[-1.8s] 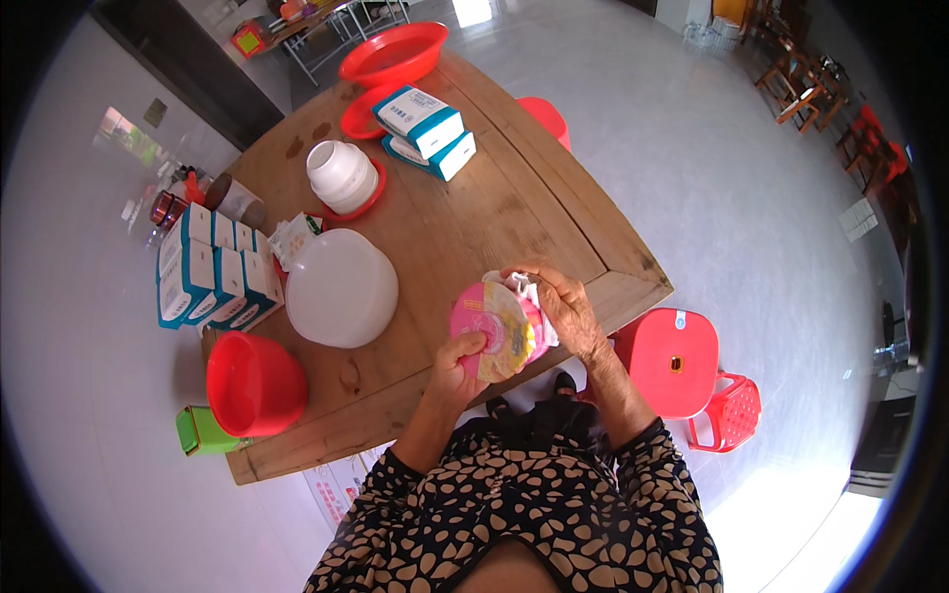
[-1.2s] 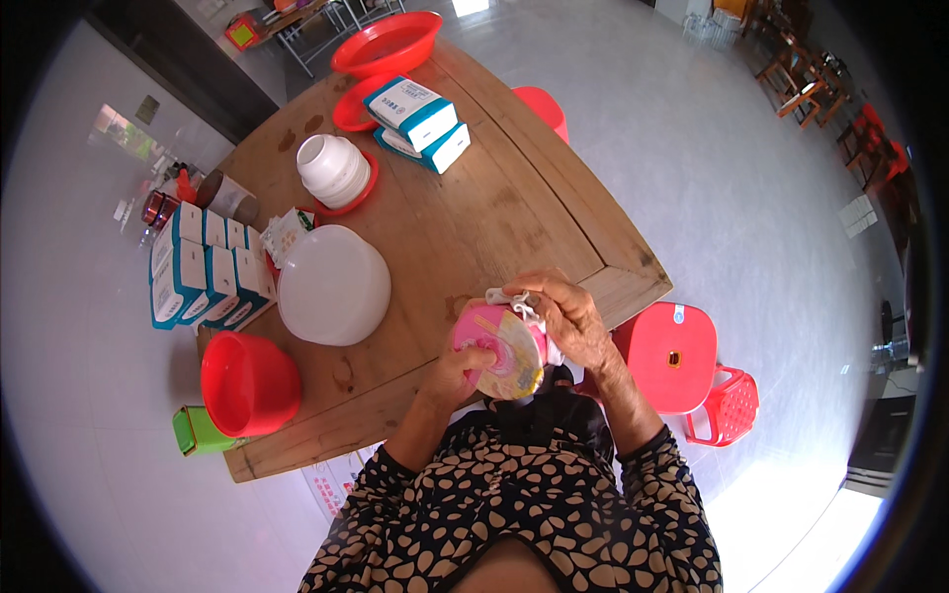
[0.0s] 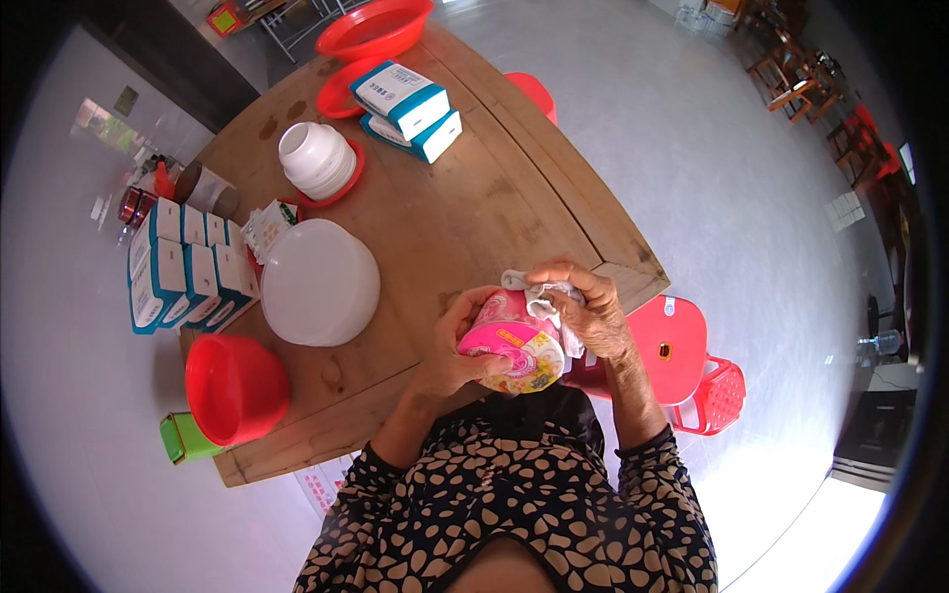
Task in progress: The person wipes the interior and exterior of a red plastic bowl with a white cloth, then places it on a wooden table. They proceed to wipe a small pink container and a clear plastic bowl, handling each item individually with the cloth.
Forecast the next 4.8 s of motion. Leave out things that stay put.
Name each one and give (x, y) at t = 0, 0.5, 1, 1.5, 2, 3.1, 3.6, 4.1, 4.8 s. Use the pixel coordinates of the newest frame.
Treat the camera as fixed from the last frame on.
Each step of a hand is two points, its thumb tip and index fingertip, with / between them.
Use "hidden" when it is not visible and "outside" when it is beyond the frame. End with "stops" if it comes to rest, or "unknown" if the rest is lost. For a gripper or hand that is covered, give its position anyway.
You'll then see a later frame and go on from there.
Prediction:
pink instant noodle cup: (512, 344) (487, 316) (496, 319) (484, 320) (479, 320) (483, 366) (503, 357) (490, 337) (485, 338)
white cloth: (546, 304) (538, 317) (528, 299) (506, 319) (502, 315) (509, 366) (565, 337) (518, 339) (515, 339)
left hand: (512, 361)/(501, 292) (463, 294)/(496, 284) (462, 285)/(501, 277) (458, 292)/(503, 288) (451, 294)/(498, 289) (456, 323)/(493, 313) (491, 363)/(475, 295) (529, 355)/(487, 302) (524, 356)/(481, 303)
right hand: (546, 298)/(532, 280) (538, 327)/(530, 297) (525, 288)/(511, 271) (513, 338)/(503, 319) (512, 344)/(503, 323) (525, 377)/(508, 361) (581, 316)/(570, 299) (531, 353)/(527, 322) (530, 349)/(522, 316)

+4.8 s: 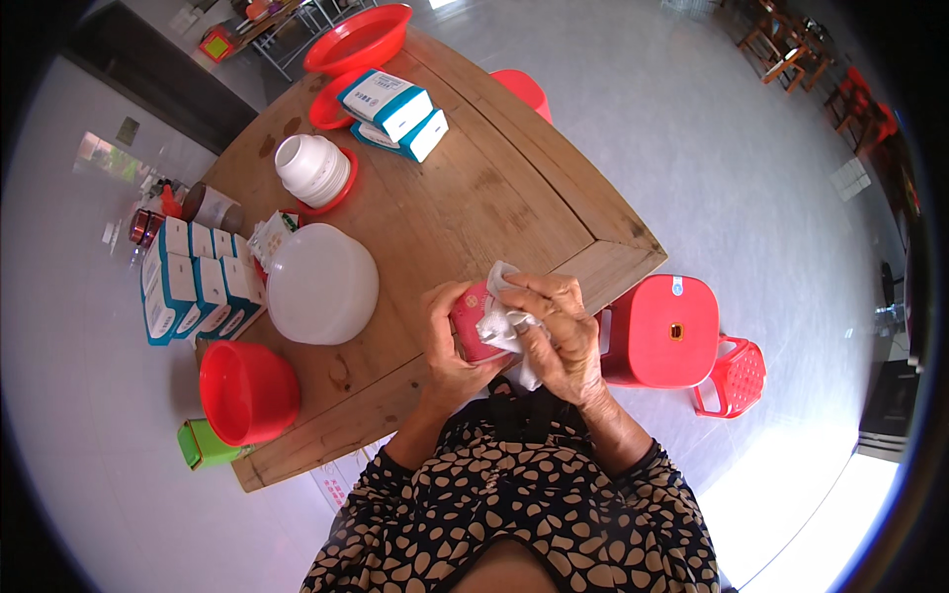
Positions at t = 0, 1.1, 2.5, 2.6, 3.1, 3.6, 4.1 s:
pink instant noodle cup: (476, 322) (486, 312) (474, 307) (467, 302) (480, 317) (458, 307) (427, 306)
white cloth: (504, 319) (517, 296) (503, 273) (501, 281) (494, 257) (522, 312) (474, 293)
left hand: (518, 337)/(468, 287) (495, 329)/(458, 273) (434, 278)/(477, 264) (429, 274)/(481, 259) (430, 299)/(470, 277) (405, 293)/(447, 272) (376, 298)/(410, 272)
right hand: (520, 328)/(509, 295) (523, 293)/(505, 269) (519, 306)/(502, 270) (514, 320)/(502, 284) (511, 242)/(497, 248) (518, 304)/(502, 297) (480, 270)/(451, 288)

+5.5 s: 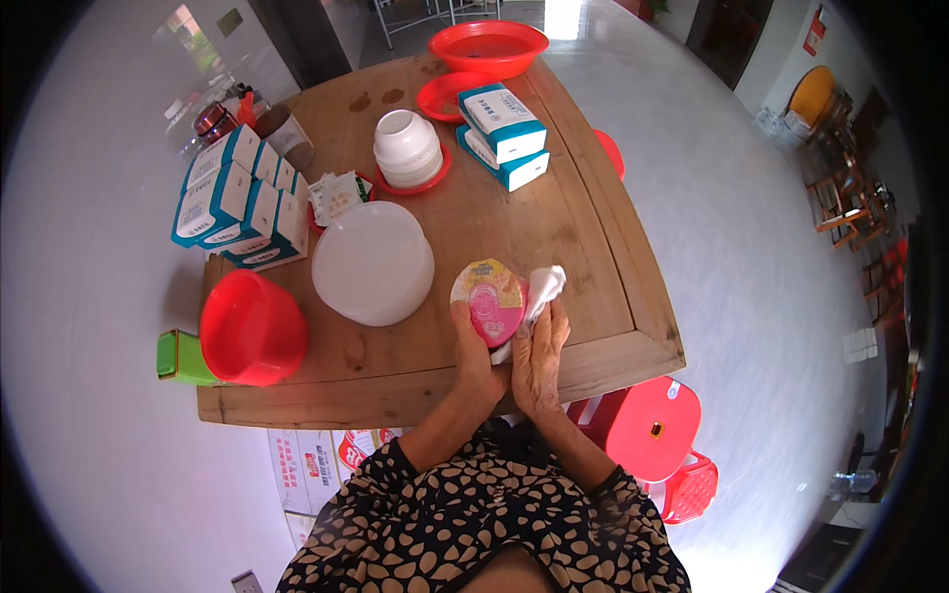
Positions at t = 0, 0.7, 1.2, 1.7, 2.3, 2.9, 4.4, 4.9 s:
pink instant noodle cup: (489, 302) (520, 254) (559, 222) (549, 200) stops
white cloth: (541, 294) (576, 289) (559, 290) (561, 289) (564, 288) (566, 287) (576, 330) (596, 288)
clear round plastic lid: hidden hidden hidden hidden hidden (434, 238) (568, 317) (576, 325)
stack of translucent plastic lids: (372, 264) (372, 264) (372, 264) (372, 264) (380, 265) (441, 251) (430, 246) (430, 246)
left hand: (454, 300)/(499, 288) (490, 239)/(501, 238) (543, 205)/(536, 212) (550, 200)/(530, 202) (349, 262)/(312, 246) (378, 230)/(367, 222) (532, 293)/(531, 282) (541, 297)/(542, 280)
right hand: (521, 325)/(541, 294) (577, 314)/(580, 291) (568, 321)/(565, 290) (573, 317)/(568, 291) (576, 315)/(572, 290) (578, 316)/(575, 290) (575, 366)/(579, 345) (584, 313)/(594, 287)

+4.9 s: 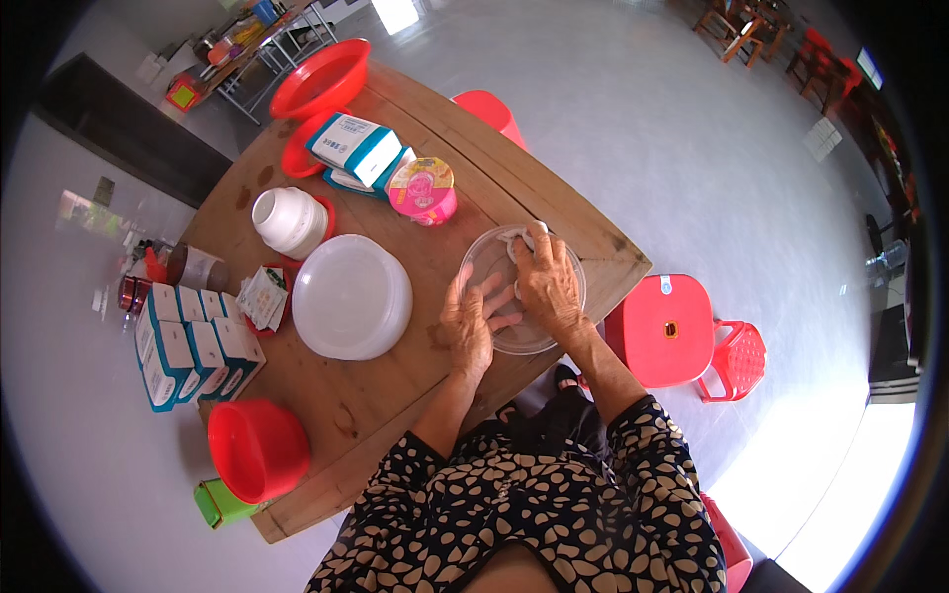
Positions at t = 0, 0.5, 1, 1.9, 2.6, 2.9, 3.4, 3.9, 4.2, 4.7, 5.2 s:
white cloth: (520, 245) (476, 279) (461, 264) (548, 284) (475, 298) (525, 271) (500, 277) (475, 302) (514, 344) (546, 295) (524, 332)
left hand: (472, 285)/(468, 266) (453, 277)/(472, 261) (441, 276)/(470, 263) (454, 282)/(472, 272) (448, 287)/(461, 273) (458, 284)/(471, 272) (461, 283)/(478, 266) (452, 284)/(473, 268) (450, 286)/(468, 268) stops
right hand: (523, 274)/(518, 245) (487, 300)/(473, 270) (476, 303)/(463, 262) (548, 299)/(557, 287) (479, 308)/(473, 284) (529, 282)/(525, 255) (504, 282)/(496, 260) (490, 327)/(472, 306) (530, 354)/(511, 335) (556, 300)/(556, 286) (533, 327)/(530, 313)

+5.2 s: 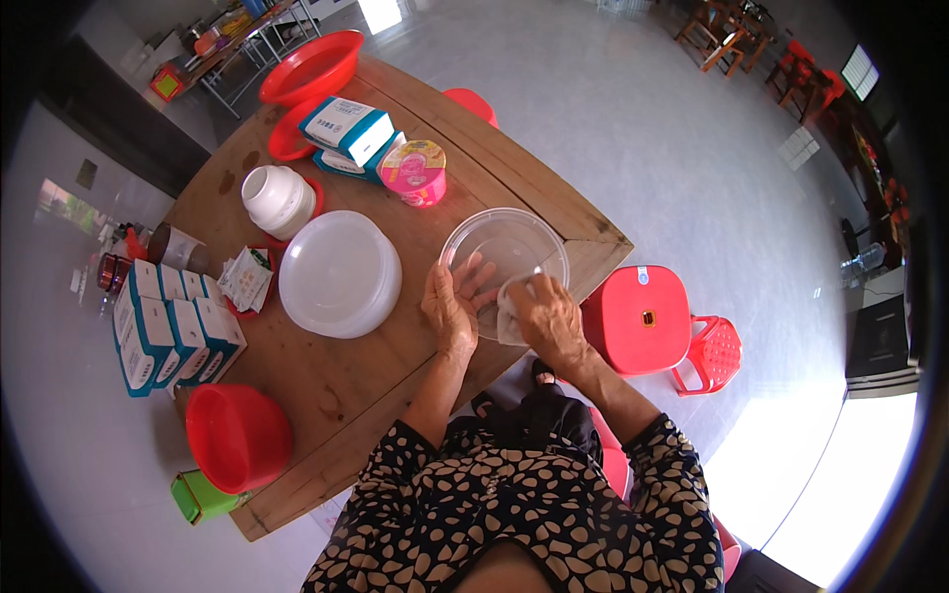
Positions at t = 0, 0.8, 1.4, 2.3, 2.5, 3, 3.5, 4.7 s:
white cloth: (512, 310) (461, 282) (467, 260) (542, 334) (578, 280) (463, 268) (489, 206) (467, 244)
clear round plastic lid: (504, 274) (508, 281) (505, 279) (527, 273) (530, 261) (509, 248) (492, 269) (504, 277)
left hand: (436, 267)/(451, 250) (435, 265)/(456, 256) (434, 265)/(450, 248) (508, 319)/(523, 291) (510, 296)/(512, 270) (485, 300)/(472, 268) (484, 301)/(465, 255) (485, 312)/(471, 282)
right hand: (520, 305)/(517, 290) (471, 290)/(457, 266) (476, 287)/(469, 248) (555, 324)/(550, 311) (573, 283)/(565, 257) (463, 302)/(466, 260) (478, 259)/(487, 208) (476, 266)/(475, 233)

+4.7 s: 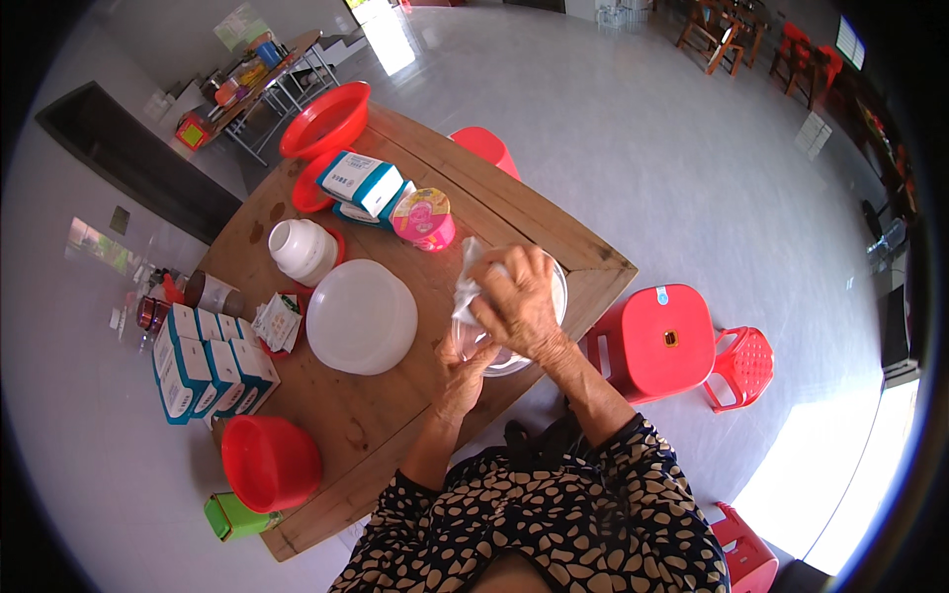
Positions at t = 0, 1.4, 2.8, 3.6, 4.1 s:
white cloth: (467, 285) (436, 303) (507, 277) (466, 318) (518, 273)
clear round plastic lid: (510, 311) (503, 301) (476, 310) (485, 302) (504, 320)
left hand: (494, 346)/(480, 318) (470, 340)/(454, 310) (427, 319)/(441, 291) (421, 316)/(447, 292) (441, 321)/(470, 298)
right hand: (478, 304)/(473, 274) (454, 330)/(446, 299) (510, 298)/(517, 262) (475, 347)/(468, 309) (525, 276)/(522, 247)

